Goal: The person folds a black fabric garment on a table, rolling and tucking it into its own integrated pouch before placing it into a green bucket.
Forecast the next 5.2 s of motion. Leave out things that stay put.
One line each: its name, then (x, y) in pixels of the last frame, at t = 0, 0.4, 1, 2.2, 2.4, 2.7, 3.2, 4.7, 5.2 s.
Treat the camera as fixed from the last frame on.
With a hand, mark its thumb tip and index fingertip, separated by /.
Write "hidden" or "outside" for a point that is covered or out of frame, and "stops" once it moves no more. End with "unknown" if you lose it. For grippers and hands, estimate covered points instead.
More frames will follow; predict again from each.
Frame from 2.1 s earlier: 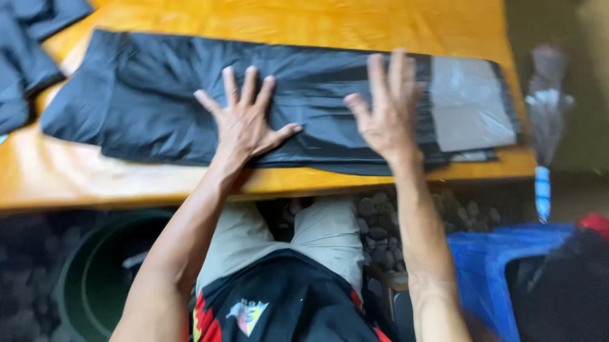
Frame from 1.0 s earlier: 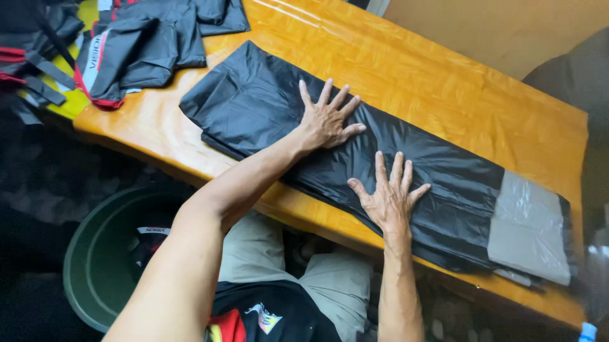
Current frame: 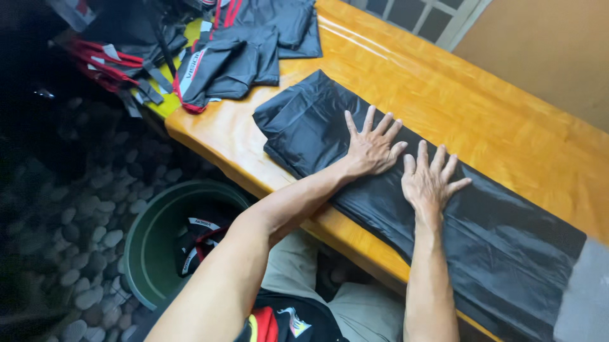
black garment with silver band: (419, 195) (435, 204) (441, 205) (429, 204) (430, 205) (427, 205) (427, 204) (422, 205) (417, 202)
left hand: (405, 144)/(400, 123) (374, 104)/(350, 86) (324, 74)/(316, 77) (327, 76)/(322, 64) (331, 71)/(319, 65) (328, 84)/(318, 72) (309, 97)/(289, 96) (373, 128)/(367, 106) (360, 118)/(336, 86)
right hand: (408, 155)/(423, 144) (410, 157)/(425, 144) (408, 158)/(425, 144) (384, 169)/(425, 143) stops

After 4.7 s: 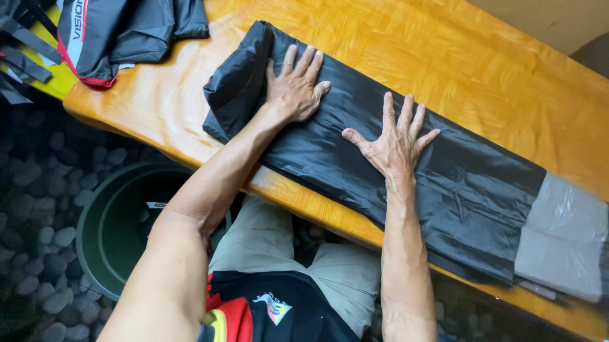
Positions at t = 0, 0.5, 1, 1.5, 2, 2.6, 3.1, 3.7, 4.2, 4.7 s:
black garment with silver band: (390, 163) (384, 162) (388, 164) (400, 167) (379, 153) (384, 168) (387, 164) (384, 160) (391, 164) (399, 173)
left hand: (329, 80)/(320, 51) (312, 70)/(278, 29) (324, 148)/(328, 86) (319, 162)/(334, 87) (320, 161)/(328, 86) (315, 162)/(324, 88) (311, 160)/(320, 86) (315, 159)/(322, 86) (311, 162)/(321, 86) (314, 122)/(305, 75)
right hand: (344, 131)/(389, 93) (345, 129)/(389, 93) (344, 132)/(391, 94) (373, 124)/(406, 98) (369, 171)/(401, 135) (419, 142)/(483, 125) (466, 143)/(501, 135) (373, 188)/(400, 155) (466, 181)/(509, 164) (381, 132)/(412, 108)

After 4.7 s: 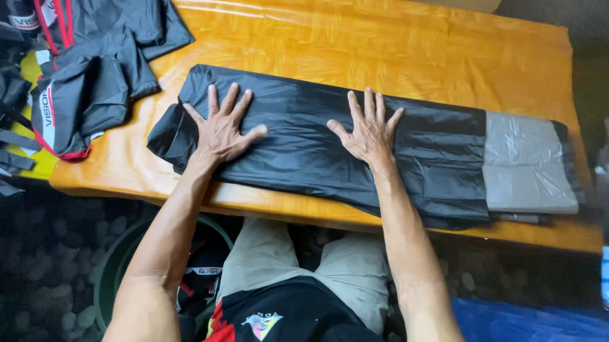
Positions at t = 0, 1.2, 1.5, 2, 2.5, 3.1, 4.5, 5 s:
black garment with silver band: (357, 152) (360, 146) (353, 146) (353, 146) (354, 145) (350, 144) (343, 146) (362, 148)
left hand: (267, 130)/(249, 94) (152, 120)/(151, 127) (145, 141)/(146, 144) (156, 153)/(155, 158) (143, 158)/(134, 149) (307, 137)/(302, 134) (323, 138)/(322, 137) (336, 150)/(329, 144)
right hand: (328, 121)/(350, 94) (330, 124)/(352, 95) (327, 122)/(350, 96) (327, 122)/(350, 97) (329, 121)/(351, 94) (332, 123)/(355, 93) (494, 164)/(485, 171) (482, 166)/(483, 170)

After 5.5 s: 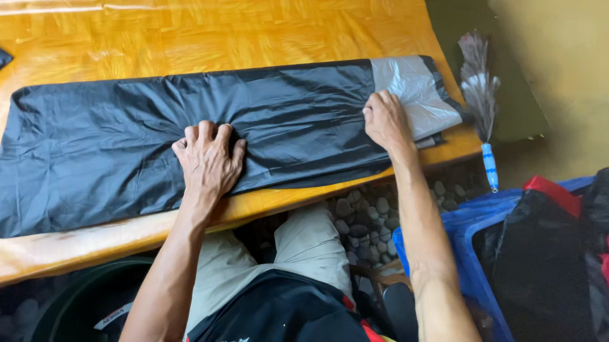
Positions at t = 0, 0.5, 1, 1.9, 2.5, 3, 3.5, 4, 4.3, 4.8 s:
black garment with silver band: (238, 133) (234, 138) (233, 132) (248, 157) (247, 159) (235, 141) (246, 141) (250, 138) (255, 136) (246, 139)
left hand: (244, 146)/(228, 135) (244, 150)/(233, 139) (237, 147)/(226, 133) (281, 191)/(259, 162) (204, 207)/(193, 173) (181, 166)/(183, 153) (205, 166)/(222, 147) (212, 162)/(220, 140) (220, 162)/(224, 135) (215, 172)/(221, 147)
right hand: (364, 111)/(370, 109) (368, 111)/(387, 94) (260, 90)/(254, 68) (290, 170)/(281, 168) (283, 168)/(253, 162) (271, 150)/(243, 146) (272, 148)/(242, 145) (255, 191)/(249, 163) (243, 178)/(247, 157) (330, 139)/(341, 141)

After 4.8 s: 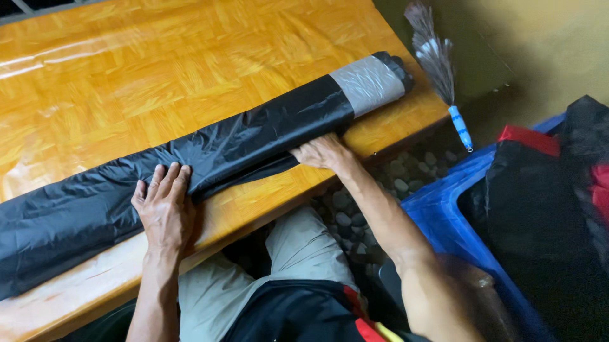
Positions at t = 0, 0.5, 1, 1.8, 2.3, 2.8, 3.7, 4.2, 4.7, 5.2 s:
left hand: (188, 196)/(188, 170) (192, 202)/(187, 170) (203, 191)/(184, 166) (122, 174)/(62, 170) (102, 186)/(11, 194) (4, 200)/outside outside (41, 161)/(22, 144) (111, 185)/(42, 172) (119, 187)/(55, 155)
right hand: (291, 137)/(303, 137) (328, 111)/(340, 111) (223, 144)/(231, 110) (225, 157)/(234, 109) stops

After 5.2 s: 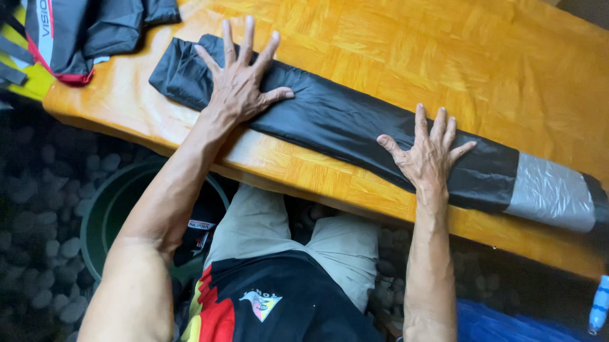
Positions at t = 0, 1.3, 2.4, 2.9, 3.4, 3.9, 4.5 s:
black garment with silver band: (366, 135) (366, 130) (368, 137) (371, 138) (365, 139) (377, 139) (393, 142)
left hand: (294, 93)/(279, 35) (327, 127)/(338, 92) (284, 90)/(239, 38) (288, 96)/(273, 53) (451, 181)/(475, 143) (459, 182)/(492, 163) (491, 198)/(525, 180)
right hand: (381, 139)/(420, 106) (462, 156)/(498, 131) (457, 158)/(494, 137) (442, 154)/(484, 130) (460, 154)/(490, 134) (544, 227)/(558, 247) (553, 194)/(541, 206)

